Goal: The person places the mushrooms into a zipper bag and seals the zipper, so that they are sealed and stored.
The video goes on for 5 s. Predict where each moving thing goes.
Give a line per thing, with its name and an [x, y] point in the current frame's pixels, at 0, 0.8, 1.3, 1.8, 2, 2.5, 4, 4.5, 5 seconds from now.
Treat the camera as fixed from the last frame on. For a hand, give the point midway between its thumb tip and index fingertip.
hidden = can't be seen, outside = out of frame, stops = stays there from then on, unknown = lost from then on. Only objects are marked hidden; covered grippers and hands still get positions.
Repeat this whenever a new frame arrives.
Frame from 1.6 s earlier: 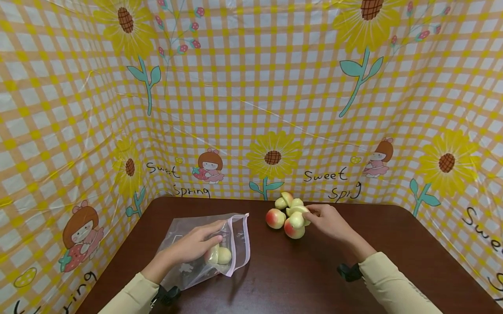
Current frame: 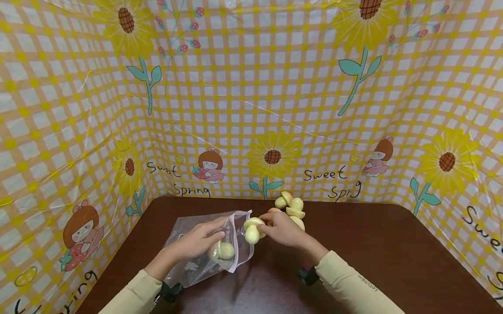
yellow toy mushroom with reddish cap: [222, 251] [222, 251] [213, 252] [208, 254] [207, 255] [204, 257] stops
yellow toy mushroom with reddish cap: [254, 229] [237, 238] [232, 243] [228, 249] [227, 250] [223, 247] stops
right hand: [270, 224] [255, 234] [248, 235] [247, 238] [253, 240] [250, 241] [277, 225] [284, 220] [294, 218]

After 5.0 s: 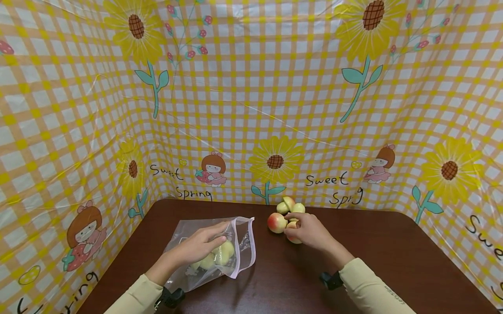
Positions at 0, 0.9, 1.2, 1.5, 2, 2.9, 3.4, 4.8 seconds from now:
right hand: [296, 223] [308, 223] [309, 225] [308, 227] [307, 228] [305, 228] stops

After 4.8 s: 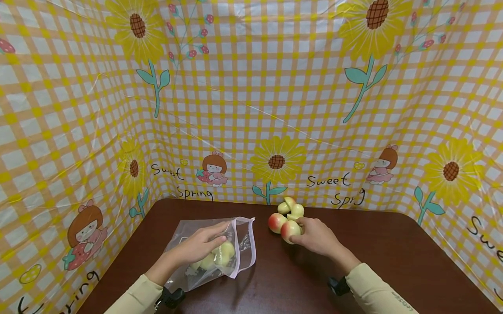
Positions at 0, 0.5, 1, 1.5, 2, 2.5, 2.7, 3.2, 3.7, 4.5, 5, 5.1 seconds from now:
yellow toy mushroom with reddish cap: [204, 262] [204, 262] [204, 262] [204, 262] [204, 262] [204, 262] [204, 262] [204, 262] [194, 267] stops
yellow toy mushroom with reddish cap: [224, 254] [224, 254] [224, 254] [224, 254] [224, 254] [224, 254] [224, 254] [222, 254] [213, 255] [209, 255] stops
yellow toy mushroom with reddish cap: [291, 231] [283, 229] [274, 230] [264, 229] [259, 229] [249, 231] [245, 232] [237, 236] [232, 241] [228, 251] stops
right hand: [305, 232] [299, 232] [287, 228] [279, 229] [274, 229] [264, 231] [259, 233] [252, 236] [245, 239] [254, 244] [248, 247] [248, 247]

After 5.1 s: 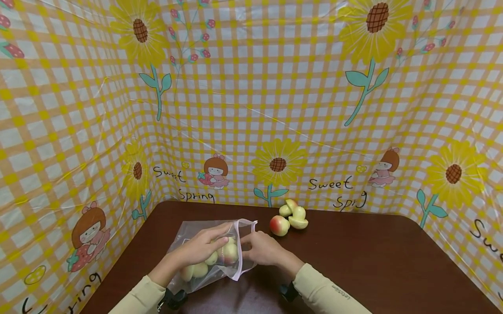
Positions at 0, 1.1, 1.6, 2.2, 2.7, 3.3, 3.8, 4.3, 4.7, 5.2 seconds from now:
right hand: [249, 250] [270, 234] [280, 228] [289, 222] [294, 219] [295, 219] [294, 219] [293, 221] stops

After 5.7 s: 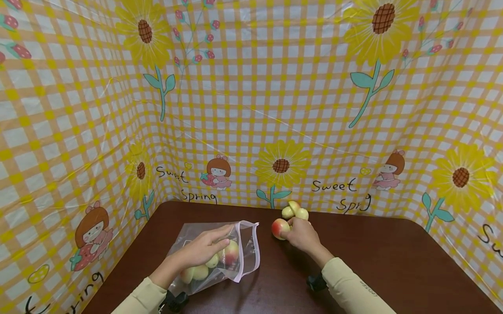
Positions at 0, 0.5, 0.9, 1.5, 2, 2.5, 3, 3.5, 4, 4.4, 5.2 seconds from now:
right hand: [296, 230] [296, 227] [295, 219] [297, 227] [295, 227] [296, 231] [300, 235] [302, 235] [304, 235] [302, 235] [295, 235]

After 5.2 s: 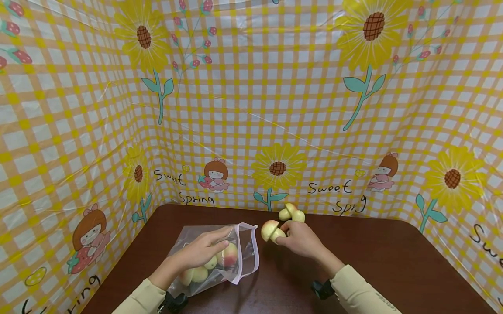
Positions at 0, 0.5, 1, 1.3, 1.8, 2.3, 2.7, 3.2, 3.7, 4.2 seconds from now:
yellow toy mushroom with reddish cap: [272, 232] [267, 237] [265, 237] [260, 241] [252, 246] [246, 251] [239, 252] [236, 251] [230, 253] [226, 258]
right hand: [292, 236] [287, 241] [286, 242] [282, 244] [274, 248] [268, 254] [261, 254] [257, 253] [256, 253] [253, 256]

